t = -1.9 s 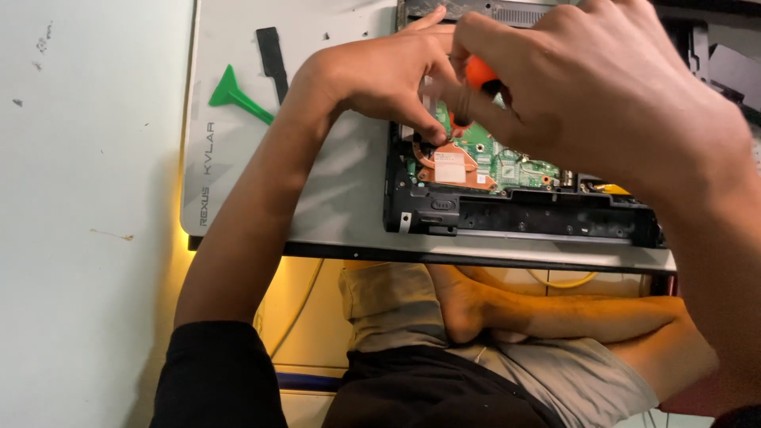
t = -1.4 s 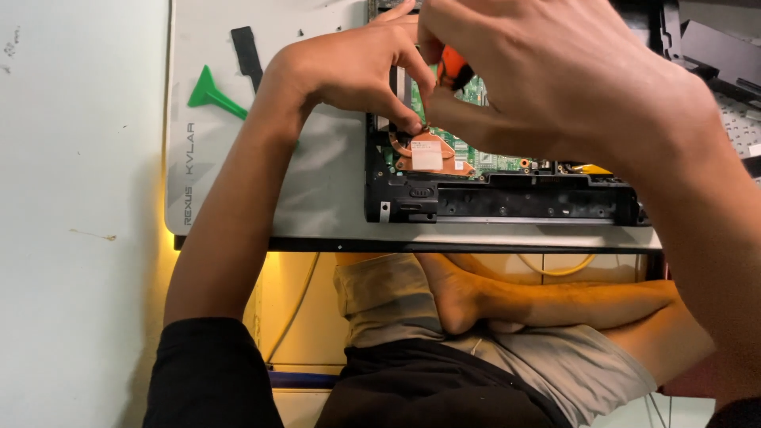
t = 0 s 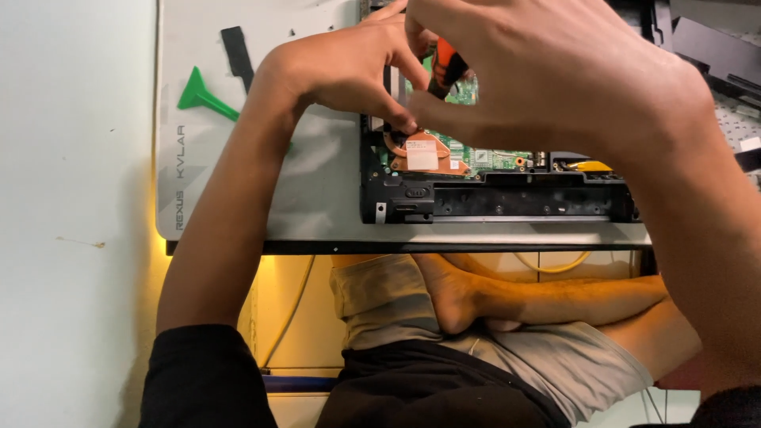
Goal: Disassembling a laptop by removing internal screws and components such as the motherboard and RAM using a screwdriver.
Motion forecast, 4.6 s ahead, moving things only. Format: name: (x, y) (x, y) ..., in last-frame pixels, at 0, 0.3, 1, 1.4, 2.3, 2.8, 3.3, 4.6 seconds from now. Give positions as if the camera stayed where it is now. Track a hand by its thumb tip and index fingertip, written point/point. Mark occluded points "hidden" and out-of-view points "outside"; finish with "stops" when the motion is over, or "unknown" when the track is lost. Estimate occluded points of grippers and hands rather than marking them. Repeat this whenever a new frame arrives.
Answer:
orange and black screwdriver: (445, 67) (440, 63) (442, 72) (442, 68) (470, 40) (544, 117) (530, 134) (493, 141)
left hand: (405, 133)/(421, 105) (405, 127)/(414, 102) (406, 128)/(415, 101) (408, 131)/(415, 103) (402, 128)/(425, 115) (408, 133)/(423, 116) (406, 130)/(423, 118) (453, 173)/(465, 150)
right hand: (418, 109)/(458, 50) (423, 74)/(463, 51) (439, 85)/(445, 57) (418, 102)/(453, 59) (465, 51)/(473, 11) (526, 110)/(524, 90) (520, 122)/(514, 106) (462, 131)/(499, 106)

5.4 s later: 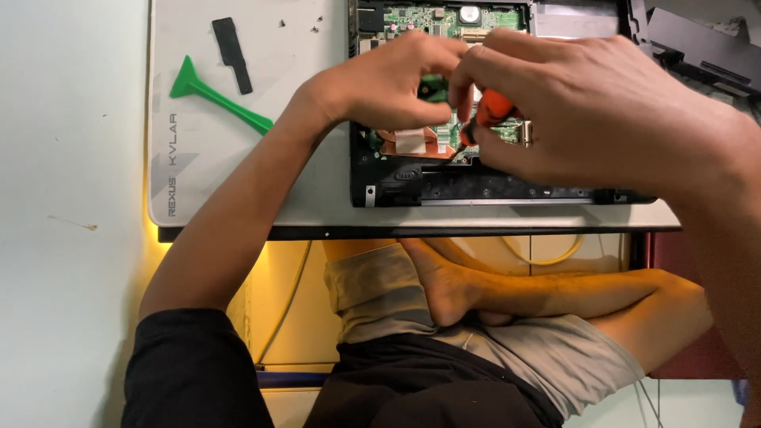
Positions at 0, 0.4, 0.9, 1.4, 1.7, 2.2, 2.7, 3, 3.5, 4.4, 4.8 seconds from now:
orange and black screwdriver: (487, 115) (494, 108) (492, 113) (485, 109) (486, 111) (432, 118) (426, 114) (422, 112) (382, 105) (385, 133) (385, 126)
left hand: (440, 112)/(448, 119) (446, 98)/(452, 96) (450, 99)/(449, 96) (454, 98)/(457, 90) (457, 99)/(453, 97) (432, 106)/(440, 83) (436, 112)/(440, 80) (432, 108)/(439, 80) (404, 57)/(392, 53) (410, 48)/(408, 30) (412, 59)/(414, 34)
right hand: (484, 122)/(482, 79) (469, 116)/(492, 82) (486, 135)/(477, 86) (498, 116)/(480, 82) (493, 133)/(481, 87) (419, 113)/(439, 100) (419, 110)/(429, 102) (411, 112)/(422, 103) (385, 113)/(389, 101) (396, 108)/(459, 117) (360, 107)/(370, 77)

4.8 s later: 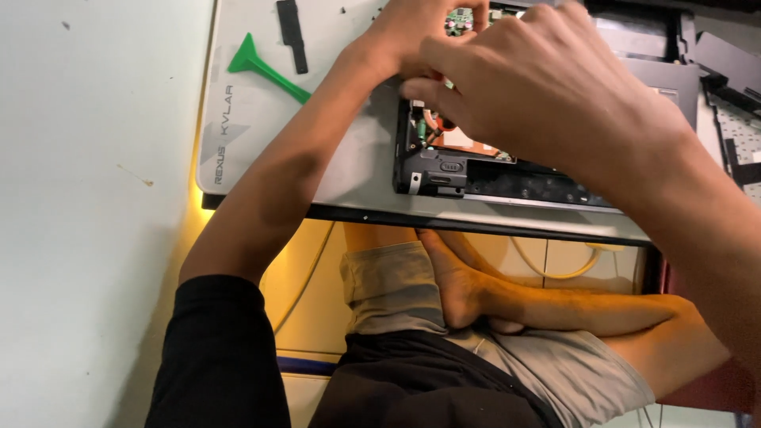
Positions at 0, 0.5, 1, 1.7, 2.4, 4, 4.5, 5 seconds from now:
orange and black screwdriver: (446, 117) (448, 95) (449, 89) (458, 85) (454, 91) (513, 181) (502, 113) (464, 104)
copper heatsink with heat pipe: (451, 136) (451, 136) (451, 136) (451, 136) (451, 136) (451, 136) (456, 132) (424, 131)
right hand: (426, 94)/(438, 68) (432, 134)/(441, 72) (452, 111)/(450, 71) (446, 93)/(445, 67) (448, 118)/(444, 77) (430, 189)/(461, 168) (465, 119)/(509, 112) (455, 124)/(479, 121)

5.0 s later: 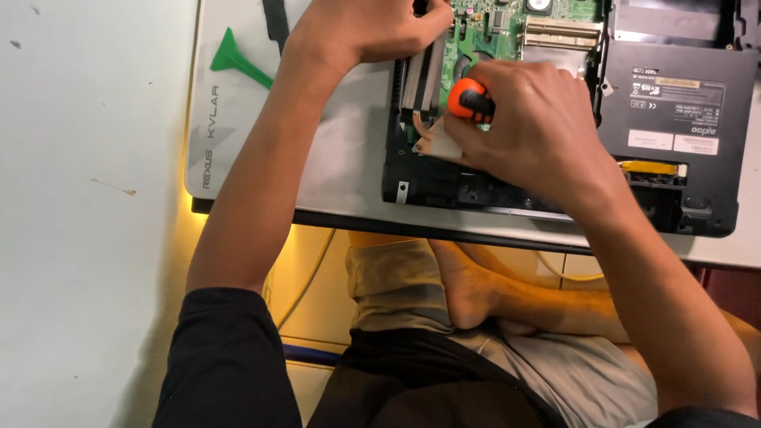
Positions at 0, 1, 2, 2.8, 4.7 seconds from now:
orange and black screwdriver: (471, 101) (593, 195) (727, 222) (754, 214) (735, 97)
copper heatsink with heat pipe: (430, 128) (550, 133) outside outside outside
left hand: outside/(411, 20) (556, 74)/(522, 63) (755, 171)/outside outside/(596, 4) (531, 24)/(502, 28)
right hand: (461, 123)/(487, 120) (543, 182)/(600, 119) (706, 215)/outside (730, 231)/(746, 189) (679, 113)/(723, 138)

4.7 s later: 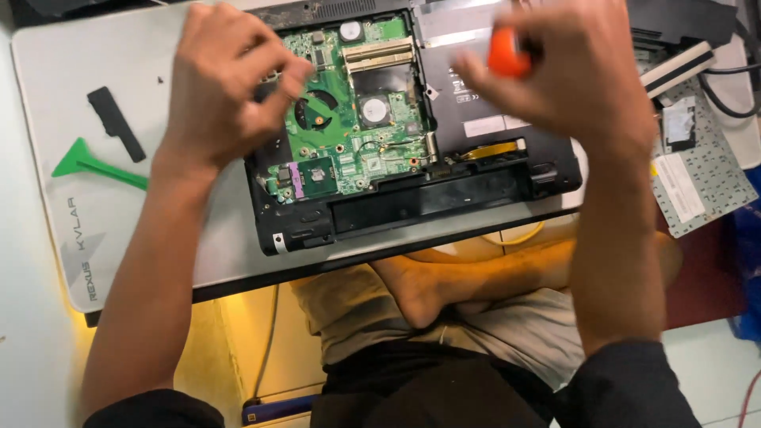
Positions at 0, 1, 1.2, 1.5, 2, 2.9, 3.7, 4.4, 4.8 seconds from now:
orange and black screwdriver: (510, 52) (486, 162) (480, 146) (475, 130) (527, 114) (532, 145) (361, 52) (363, 90) (370, 99)
yellow wrapped battery with wire: (490, 151) hidden hidden hidden (488, 127) (483, 157) (287, 67) (294, 64) (298, 68)
left hand: (307, 60)/(287, 71) (371, 129)/(352, 133) (370, 129)/(350, 132) (370, 128)/(349, 131) (370, 126)/(350, 129) (371, 124)/(351, 130) (250, 50)/(277, 55) (245, 37)/(255, 37) (243, 23)/(241, 45)
right hand: (476, 81)/(518, 91) (483, 174)/(481, 141) (484, 164)/(484, 142) (478, 152)/(490, 140) (503, 143)/(503, 122) (505, 165)/(496, 150) (324, 95)/(309, 54) (335, 83)/(344, 77) (347, 95)/(352, 87)

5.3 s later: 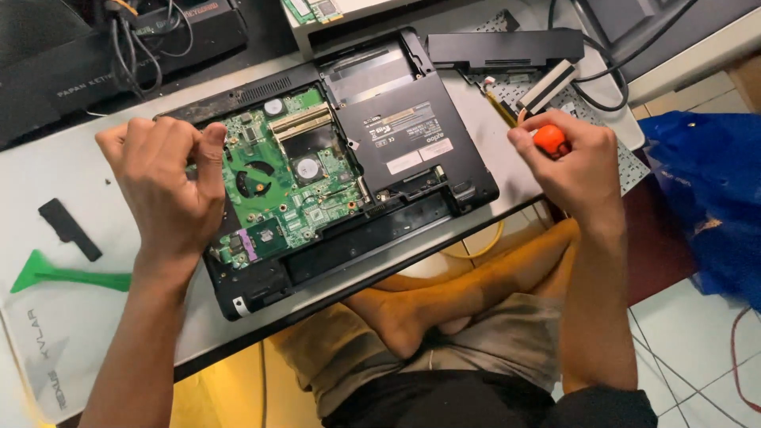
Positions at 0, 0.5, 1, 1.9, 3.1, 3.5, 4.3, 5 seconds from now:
orange and black screwdriver: (549, 140) (527, 150) (456, 89) (522, 88) (494, 179) (485, 214) hidden hidden
black Axioo laptop: (333, 166) (334, 162) (347, 147) (313, 108) (332, 175) (332, 177) (323, 158) (318, 157)
left hand: (218, 121)/(204, 158) (190, 121)/(173, 110) (205, 122)/(166, 136) outside (289, 326)/(247, 310) (284, 321)/(238, 312) (281, 292)/(185, 245) (254, 274)/(187, 247)
right hand: (517, 132)/(522, 127) (492, 136)/(504, 118) (415, 84)/(466, 115) (462, 82)/(487, 59) (492, 176)/(442, 152) (376, 264)/(380, 228) unknown

